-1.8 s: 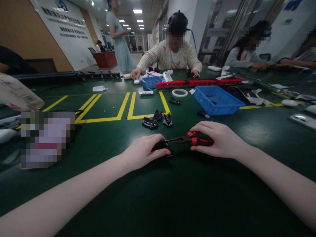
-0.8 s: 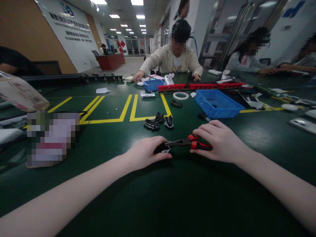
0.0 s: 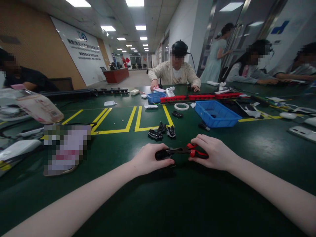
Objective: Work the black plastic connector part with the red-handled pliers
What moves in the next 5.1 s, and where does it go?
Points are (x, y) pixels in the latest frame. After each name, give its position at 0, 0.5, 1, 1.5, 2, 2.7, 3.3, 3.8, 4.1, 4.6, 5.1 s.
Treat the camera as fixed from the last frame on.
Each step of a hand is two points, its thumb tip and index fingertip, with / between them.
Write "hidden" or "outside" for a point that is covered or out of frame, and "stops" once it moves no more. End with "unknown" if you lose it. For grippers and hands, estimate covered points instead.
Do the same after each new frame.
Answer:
red-handled pliers: (189, 151) (188, 147) (191, 148) (192, 144) (194, 143) (193, 151) stops
left hand: (174, 162)/(170, 155) (174, 157)/(170, 153) (174, 158)/(171, 154) (174, 165)/(173, 152) (168, 157)/(174, 146) (170, 161)/(169, 150) (171, 159)/(168, 151) (173, 158)/(176, 157) (173, 155)/(176, 151) (170, 153)/(174, 156) (170, 158)/(173, 152)
right hand: (190, 158)/(190, 145) (192, 154)/(188, 148) (194, 154)/(190, 146) (192, 152)/(192, 141) (194, 151)/(194, 138) (196, 155)/(195, 142) (196, 156)/(197, 143) (193, 161)/(192, 148) stops

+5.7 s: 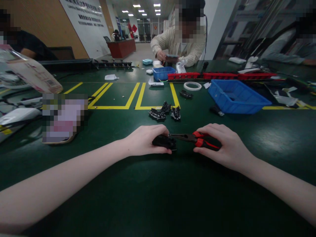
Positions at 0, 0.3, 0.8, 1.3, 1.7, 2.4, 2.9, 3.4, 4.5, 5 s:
red-handled pliers: (197, 139) (196, 139) (195, 139) (196, 139) (196, 140) (199, 135) (196, 132) (200, 134) stops
black plastic connector part: (164, 142) (165, 141) (163, 141) (163, 141) (163, 141) (165, 142) (162, 137) (162, 135) (164, 137) (165, 138)
left hand: (170, 152)/(166, 139) (170, 152)/(167, 137) (170, 152)/(166, 137) (170, 154)/(166, 138) (170, 155)/(167, 139) (170, 153)/(169, 139) (173, 146)/(168, 144) (173, 132)/(164, 140) (167, 146)/(173, 126) (168, 145)/(175, 129)
right hand: (194, 148)/(196, 135) (194, 149)/(196, 135) (194, 149)/(195, 135) (195, 149)/(196, 135) (194, 150)/(195, 137) (198, 144)/(198, 130) (198, 141)/(197, 123) (187, 148)/(180, 139) (179, 131)/(172, 131) (175, 136)/(170, 136)

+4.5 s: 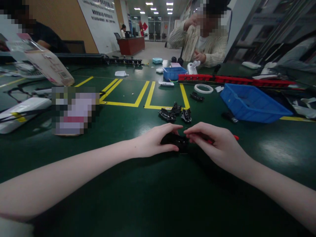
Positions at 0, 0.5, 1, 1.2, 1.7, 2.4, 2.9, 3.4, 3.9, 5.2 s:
red-handled pliers: (210, 140) (210, 140) (210, 140) (210, 140) (210, 140) (208, 136) (207, 140) (202, 141) (203, 140) (201, 144)
left hand: (177, 150)/(185, 129) (178, 148)/(187, 132) (178, 149)/(188, 132) (178, 148)/(188, 132) (180, 149)/(189, 133) (179, 148)/(183, 138) (181, 146)/(174, 140) (186, 152)/(175, 143) (185, 153)/(176, 143) (183, 156)/(183, 141)
right hand: (193, 135)/(185, 135) (187, 140)/(182, 139) (185, 142)/(181, 141) (184, 143)/(180, 142) (184, 143)/(182, 146) (205, 139)/(204, 132) (203, 141)/(204, 136) (197, 144)/(199, 138) (201, 141)/(201, 139) (202, 141)/(203, 143)

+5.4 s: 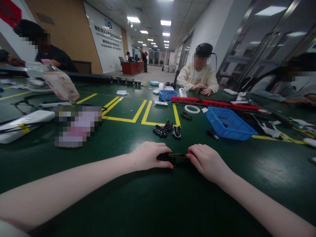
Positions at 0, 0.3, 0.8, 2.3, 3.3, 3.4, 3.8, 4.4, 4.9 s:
red-handled pliers: (184, 155) (186, 157) (188, 155) (193, 157) (193, 158) (193, 158) (193, 159) (192, 157) (193, 155)
left hand: (172, 168)/(173, 155) (173, 168)/(171, 157) (173, 165)/(176, 152) (175, 165)/(161, 160) (172, 170)/(164, 160) (172, 169)/(164, 160) (172, 172)/(164, 161) (173, 166)/(166, 154) (173, 167)/(172, 148)
right hand: (187, 154)/(189, 156) (189, 153)/(190, 156) (192, 152)/(190, 153) (194, 164)/(196, 152) (197, 162)/(196, 151) stops

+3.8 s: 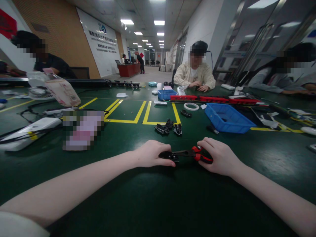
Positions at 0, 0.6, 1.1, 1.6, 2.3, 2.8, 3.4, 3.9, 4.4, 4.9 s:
red-handled pliers: (195, 153) (194, 152) (194, 150) (194, 150) (194, 150) (195, 148) (193, 152) (197, 146) stops
black plastic connector part: (169, 156) (167, 152) (167, 151) (166, 149) (169, 150) stops
left hand: (175, 166)/(167, 157) (176, 161)/(169, 150) (176, 162)/(173, 144) (174, 158)/(174, 145) (171, 156)/(177, 143) (173, 155)/(176, 143) (173, 155)/(171, 155) (174, 158)/(175, 152) stops

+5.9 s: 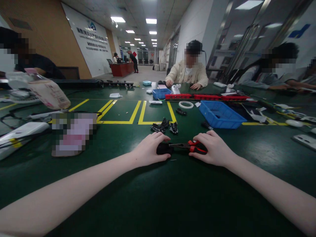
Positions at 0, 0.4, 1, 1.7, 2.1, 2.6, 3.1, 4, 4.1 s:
left hand: (169, 156)/(170, 144) (168, 153)/(171, 144) (169, 152)/(170, 143) (170, 154)/(164, 149) (171, 157)/(165, 151) stops

